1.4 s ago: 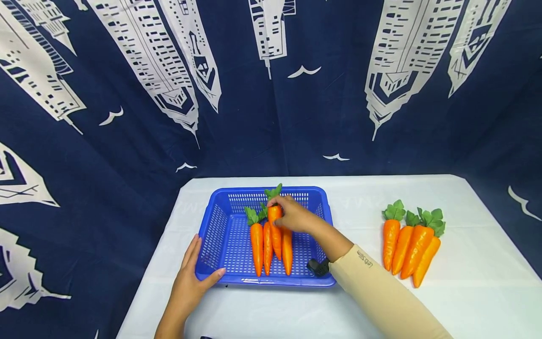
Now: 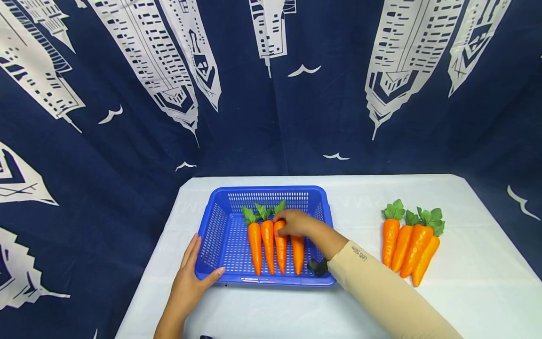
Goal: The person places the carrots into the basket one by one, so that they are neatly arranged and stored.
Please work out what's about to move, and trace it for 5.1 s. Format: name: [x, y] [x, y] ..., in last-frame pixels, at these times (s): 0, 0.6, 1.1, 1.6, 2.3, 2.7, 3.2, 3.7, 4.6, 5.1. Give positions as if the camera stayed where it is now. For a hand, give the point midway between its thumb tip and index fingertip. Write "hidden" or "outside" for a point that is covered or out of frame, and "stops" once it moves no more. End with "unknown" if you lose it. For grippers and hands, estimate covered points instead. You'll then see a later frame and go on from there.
orange toy carrot with green leaves: [390, 238] [390, 238] [390, 238] [390, 238] [390, 238] [390, 238] [390, 238] [387, 242] [378, 236] [374, 237]
right hand: [280, 229] [279, 220] [283, 195] [304, 178] [354, 182] [375, 191] [389, 203] [391, 210] [382, 224] [378, 220]

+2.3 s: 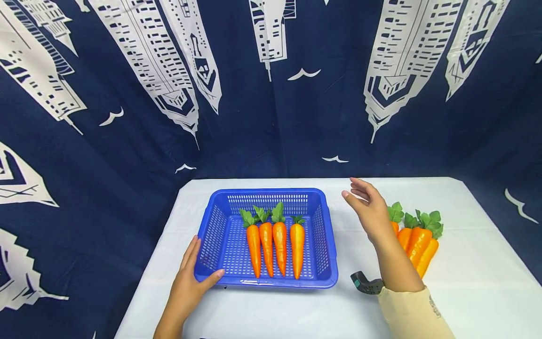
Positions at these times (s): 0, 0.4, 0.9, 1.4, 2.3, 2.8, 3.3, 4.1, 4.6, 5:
orange toy carrot with green leaves: [395, 228] [395, 228] [395, 228] [386, 243] [377, 238] [372, 239] [367, 231] [350, 215] [331, 210] [305, 211]
right hand: [353, 184] [374, 193] [388, 205] [390, 212] [380, 226] [377, 223] [373, 212] [354, 193] [335, 189] [308, 194]

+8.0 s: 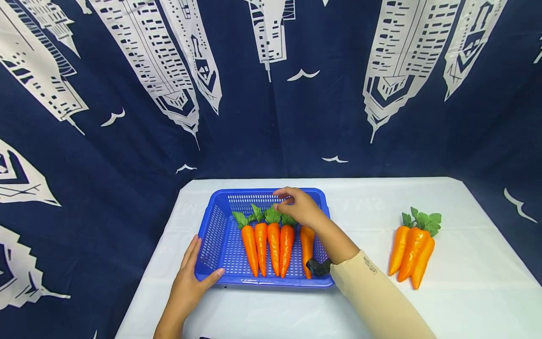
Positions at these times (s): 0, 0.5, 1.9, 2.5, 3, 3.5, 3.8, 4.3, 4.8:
orange toy carrot with green leaves: [414, 250] [414, 250] [414, 250] [414, 250] [411, 251] [409, 250] [411, 247] [406, 241] [396, 236]
right hand: [280, 201] [302, 184] [410, 206] [429, 223] [429, 230] [429, 230] [430, 227] [426, 220] [413, 213]

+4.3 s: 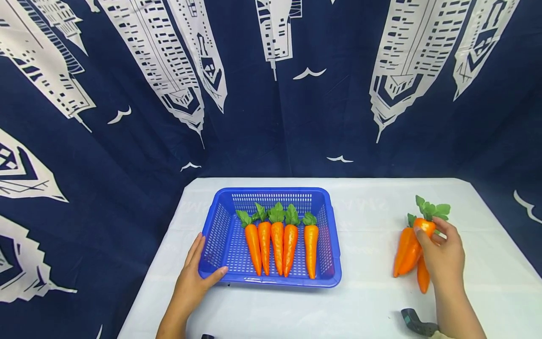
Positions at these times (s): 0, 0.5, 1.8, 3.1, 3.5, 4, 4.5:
orange toy carrot with green leaves: [416, 243] [408, 237] [357, 202] [284, 205] [275, 218] [269, 229] [270, 238]
right hand: [433, 222] [420, 215] [362, 176] [285, 187] [275, 201] [269, 215] [270, 223]

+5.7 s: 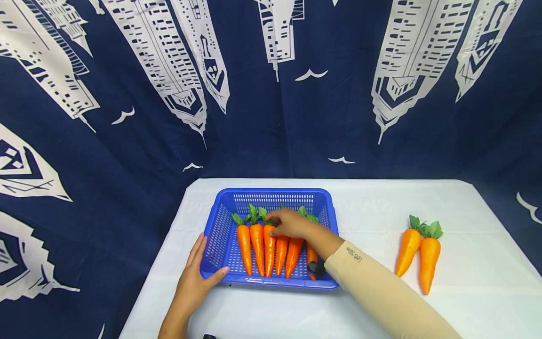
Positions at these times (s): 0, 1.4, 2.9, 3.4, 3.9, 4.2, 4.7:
right hand: [273, 227] [337, 183] [442, 229] [437, 240] [441, 241] [452, 235] [444, 227]

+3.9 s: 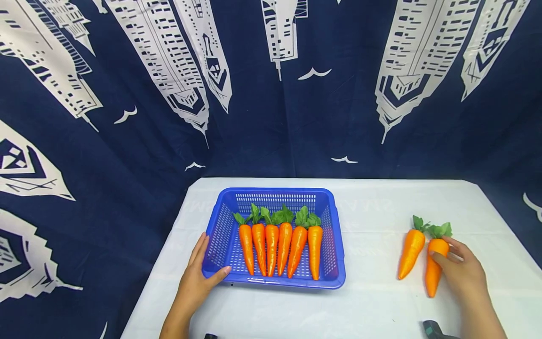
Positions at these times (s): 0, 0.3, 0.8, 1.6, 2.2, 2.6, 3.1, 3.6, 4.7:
orange toy carrot with green leaves: [435, 264] [444, 261] [435, 255] [395, 247] [363, 240] [343, 232] [316, 221] [297, 212] [276, 232]
right hand: [446, 243] [456, 237] [449, 228] [403, 222] [369, 216] [349, 210] [320, 202] [297, 194] [278, 217]

